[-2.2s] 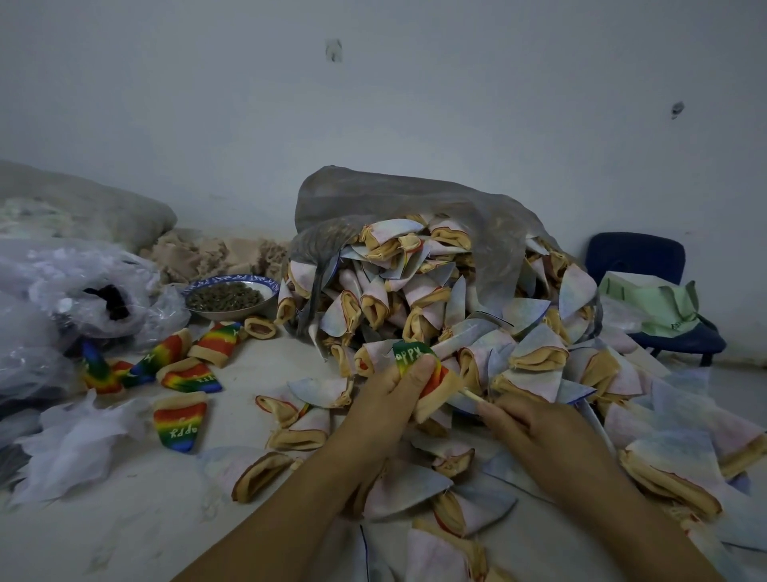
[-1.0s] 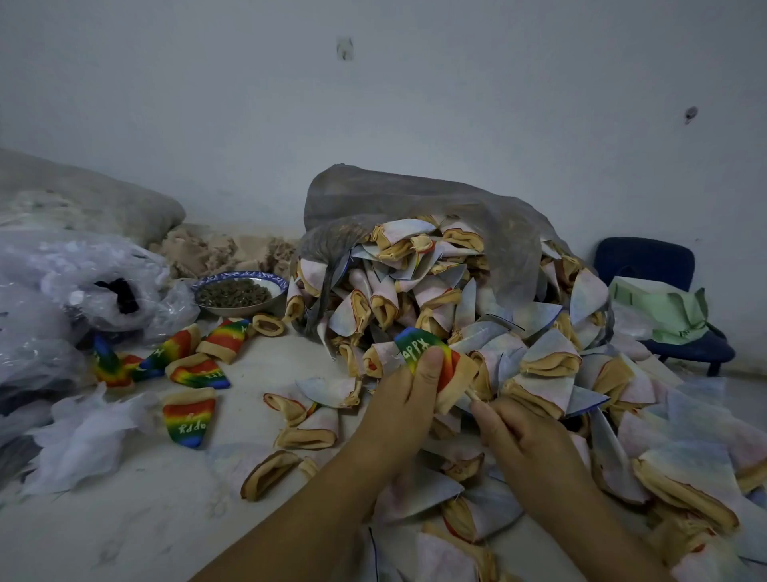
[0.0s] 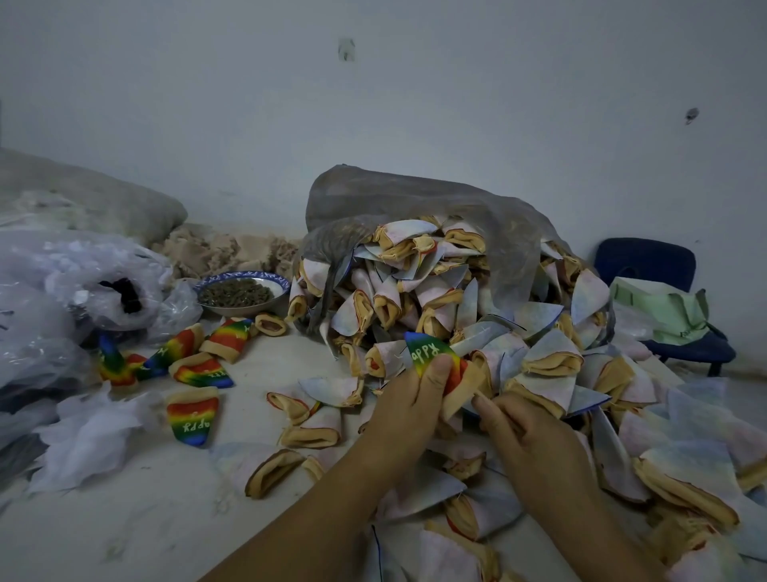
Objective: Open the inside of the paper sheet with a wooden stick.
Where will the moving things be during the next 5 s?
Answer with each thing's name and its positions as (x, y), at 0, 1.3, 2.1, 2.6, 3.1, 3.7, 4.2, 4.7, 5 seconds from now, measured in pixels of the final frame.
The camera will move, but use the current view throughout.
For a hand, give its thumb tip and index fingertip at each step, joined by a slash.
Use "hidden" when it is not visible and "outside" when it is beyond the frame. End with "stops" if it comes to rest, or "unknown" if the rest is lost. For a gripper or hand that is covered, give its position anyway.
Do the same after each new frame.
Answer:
wooden stick: (479, 395) (480, 387) (509, 384) (487, 392) (481, 391) (499, 370) (512, 351) (495, 362) (518, 348)
rainbow folded sheet with tan rim: (445, 370) (428, 365) (451, 372) (440, 364) (431, 366) (397, 347) (460, 369) (471, 402) (472, 396)
left hand: (443, 356)/(453, 392) (410, 340)/(428, 343) (466, 367)/(475, 388) (444, 364)/(459, 371) (434, 353)/(438, 357) (397, 337)/(431, 350) (474, 380)/(470, 364) (470, 380)/(473, 391) (472, 381)/(471, 384)
right hand: (482, 408)/(482, 432) (497, 409)/(495, 426) (516, 397)/(538, 429) (500, 406)/(498, 431) (496, 408)/(498, 427) (504, 395)/(523, 428) (491, 388)/(475, 390) (487, 393)/(488, 391) (499, 386)/(479, 382)

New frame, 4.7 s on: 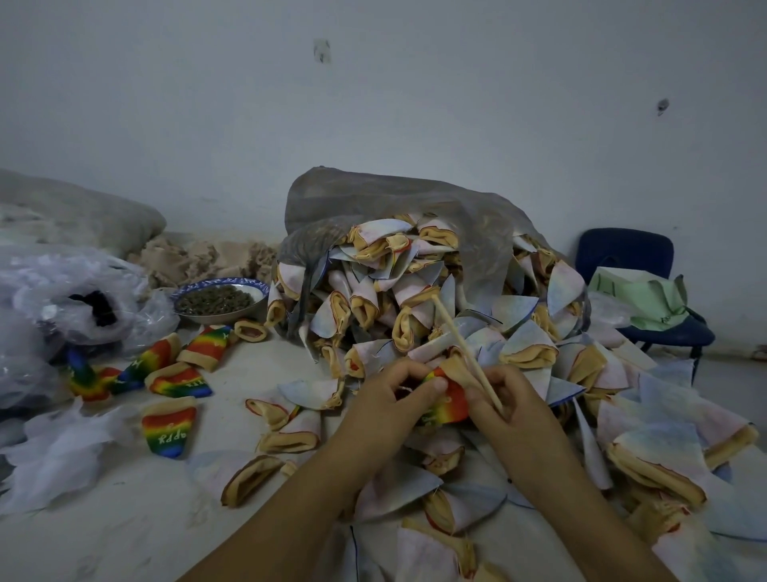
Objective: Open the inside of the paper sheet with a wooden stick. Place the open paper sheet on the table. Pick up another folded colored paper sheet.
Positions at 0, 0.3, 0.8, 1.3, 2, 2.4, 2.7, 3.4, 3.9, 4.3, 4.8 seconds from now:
wooden stick: (469, 356) (488, 341) (486, 348) (520, 330) (482, 343) (469, 356) (511, 336) (471, 363) (461, 402) (507, 342) (494, 343)
rainbow folded sheet with tan rim: (446, 397) (446, 391) (456, 408) (469, 405) (429, 388) (433, 390) (456, 390) (163, 365) stops
rainbow folded sheet with tan rim: (439, 451) (439, 451) (439, 451) (439, 451) (439, 451) (439, 451) (439, 451) (439, 451) (437, 419) (464, 376) (451, 386)
left hand: (444, 375)/(447, 386) (445, 376)/(445, 379) (455, 390)/(456, 394) (451, 381)/(457, 402) (420, 361)/(428, 367) (430, 362)/(443, 369) (443, 372)/(459, 380) (389, 351)/(396, 377) (410, 373)/(421, 390) (437, 372)/(437, 382) (435, 372)/(446, 379)
right hand: (461, 387)/(463, 385) (470, 380)/(451, 377) (471, 384)/(456, 374) (493, 371)/(479, 375) (473, 379)/(459, 391) (456, 385)/(464, 410) (482, 375)/(468, 381) (466, 389)/(475, 418) (447, 410)/(452, 423) (487, 372)/(477, 386) (480, 376)/(453, 370)

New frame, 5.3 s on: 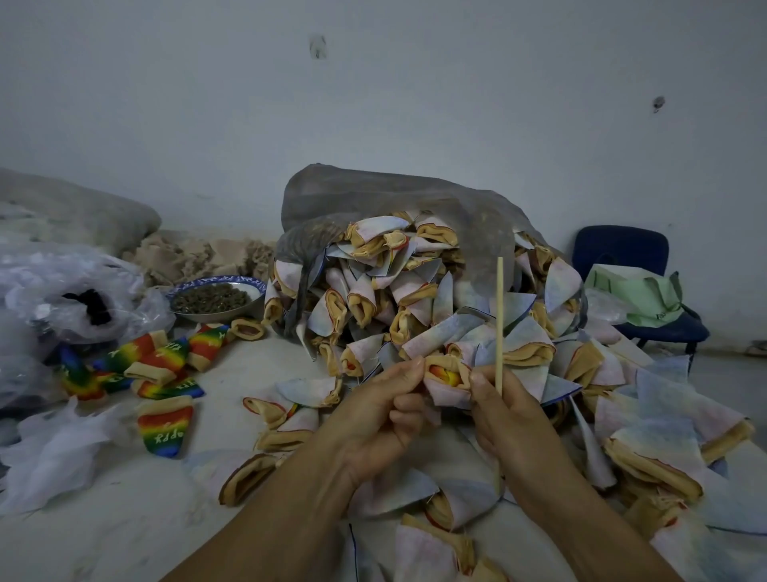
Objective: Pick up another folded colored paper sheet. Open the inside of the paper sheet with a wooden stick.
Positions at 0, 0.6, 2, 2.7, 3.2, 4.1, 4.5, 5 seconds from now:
wooden stick: (500, 342) (491, 345) (400, 393) (404, 387) (405, 387) (487, 335) (472, 342) (509, 358)
rainbow folded sheet with tan rim: (447, 379) (451, 378) (369, 363) (377, 354) (379, 345) (435, 370) (451, 385) (454, 368)
left hand: (423, 367)/(435, 366) (466, 375)/(466, 339) (372, 333)/(379, 341) (358, 327)/(410, 348) (374, 337)/(410, 339) (442, 375)/(451, 375) (448, 389)/(452, 398) (454, 369)/(443, 356)
right hand: (473, 371)/(458, 382) (464, 374)/(451, 385) (430, 410)/(428, 423) (424, 406)/(414, 438) (421, 406)/(410, 439) (462, 375)/(457, 373) (462, 379)/(457, 378) (478, 372)/(458, 370)

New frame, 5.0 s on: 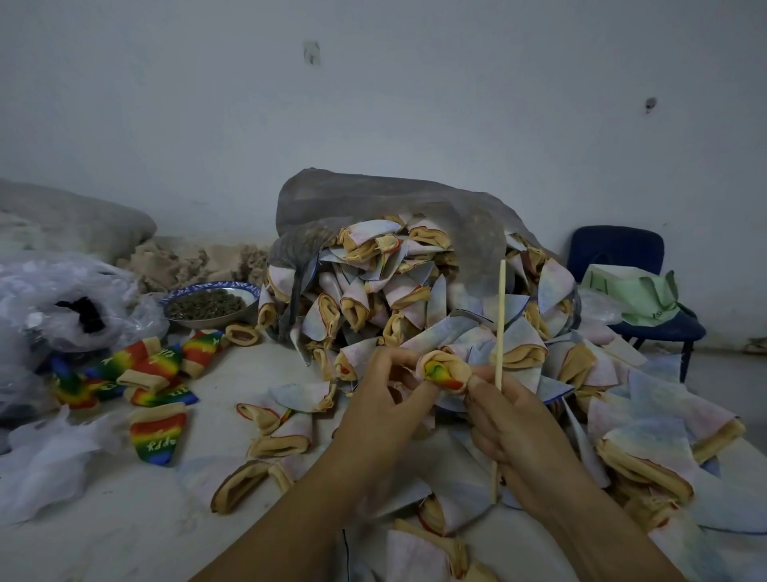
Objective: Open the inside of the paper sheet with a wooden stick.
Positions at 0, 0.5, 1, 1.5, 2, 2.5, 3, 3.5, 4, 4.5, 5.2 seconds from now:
wooden stick: (500, 360) (501, 359) (499, 339) (467, 346) (496, 348) (499, 356) (511, 343) (461, 346) (439, 360) (399, 411) (412, 395)
rainbow folded sheet with tan rim: (443, 371) (448, 375) (449, 392) (435, 385) (443, 383) (450, 356) (459, 372) (452, 382) (445, 387) (435, 391) (435, 411)
left hand: (445, 372)/(434, 359) (431, 364)/(454, 360) (435, 377)/(442, 371) (409, 363)/(425, 367) (423, 364)/(438, 366) (417, 357)/(432, 366) (427, 365)/(433, 376) (429, 358)/(439, 372) (456, 381)/(455, 367) (426, 382)/(423, 390) (446, 424)/(461, 391)
right hand: (470, 375)/(449, 373) (474, 373)/(463, 378) (470, 373)/(453, 378) (459, 379)/(452, 386) (470, 370)/(451, 377) (459, 376)/(452, 365) (463, 370)/(466, 370) (445, 390)/(456, 388) (457, 394)/(444, 384) (445, 419)/(429, 414) (444, 405)/(430, 403)

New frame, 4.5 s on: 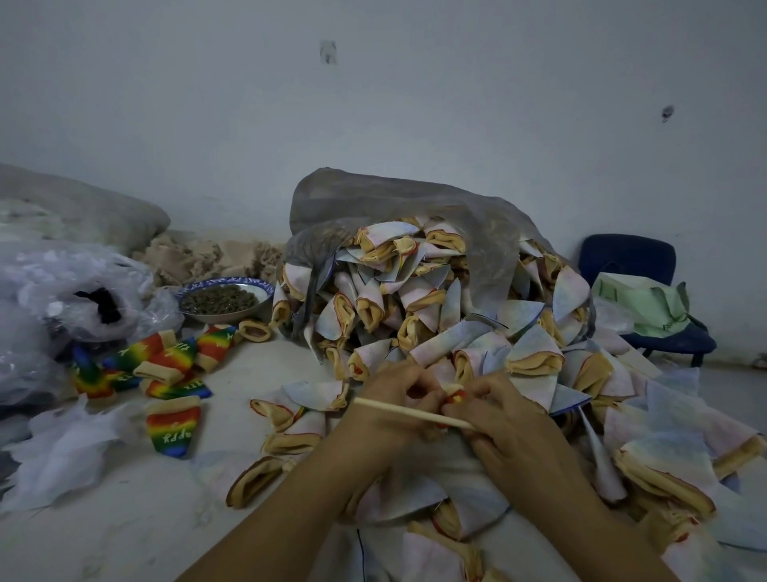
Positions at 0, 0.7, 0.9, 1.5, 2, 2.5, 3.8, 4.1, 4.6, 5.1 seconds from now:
wooden stick: (416, 414) (429, 398) (443, 390) (409, 396) (420, 406) (421, 394) (434, 398) (428, 405) stops
rainbow folded sheet with tan rim: (452, 395) (452, 415) (431, 402) (364, 366) (395, 384) (370, 373) (399, 369) (390, 374) (392, 367) (394, 360)
left hand: (442, 386)/(439, 394) (462, 429)/(478, 396) (453, 395)/(455, 399) (340, 321)/(372, 338) (384, 337)/(402, 365) (352, 327)/(379, 349) (394, 338)/(425, 368) (385, 344)/(415, 358) (388, 339)/(417, 363) (405, 336)/(439, 384)
right hand: (463, 424)/(446, 419) (462, 410)/(446, 407) (448, 410)/(434, 393) (444, 420)/(428, 383) (433, 416)/(413, 396) (454, 443)/(451, 408) (450, 405)/(437, 398) (444, 414)/(431, 406) (443, 413)/(429, 405) (438, 420)/(419, 413)

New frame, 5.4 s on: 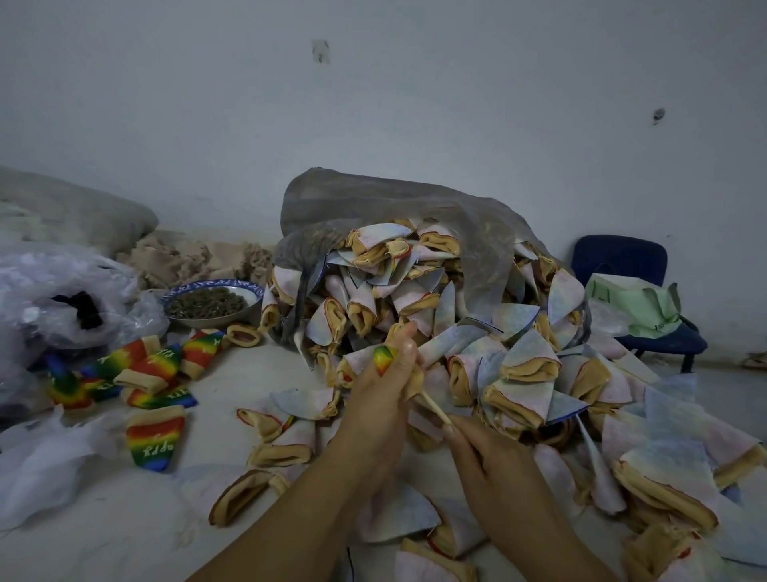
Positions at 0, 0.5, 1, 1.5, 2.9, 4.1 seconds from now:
wooden stick: (436, 409) (432, 408) (435, 409) (436, 407) (454, 403) (448, 410)
rainbow folded sheet with tan rim: (394, 366) (404, 368) (402, 370) (408, 363) (424, 366) (422, 381)
left hand: (417, 350)/(426, 328) (374, 340)/(400, 334) (370, 332)/(423, 369) (380, 332)/(423, 366) (416, 344)/(430, 354) (418, 354)/(450, 367)
right hand: (444, 427)/(428, 431) (451, 433)/(429, 438) (443, 424)/(435, 444) (444, 423)/(421, 455) (458, 415)/(457, 441) (457, 423)/(447, 455)

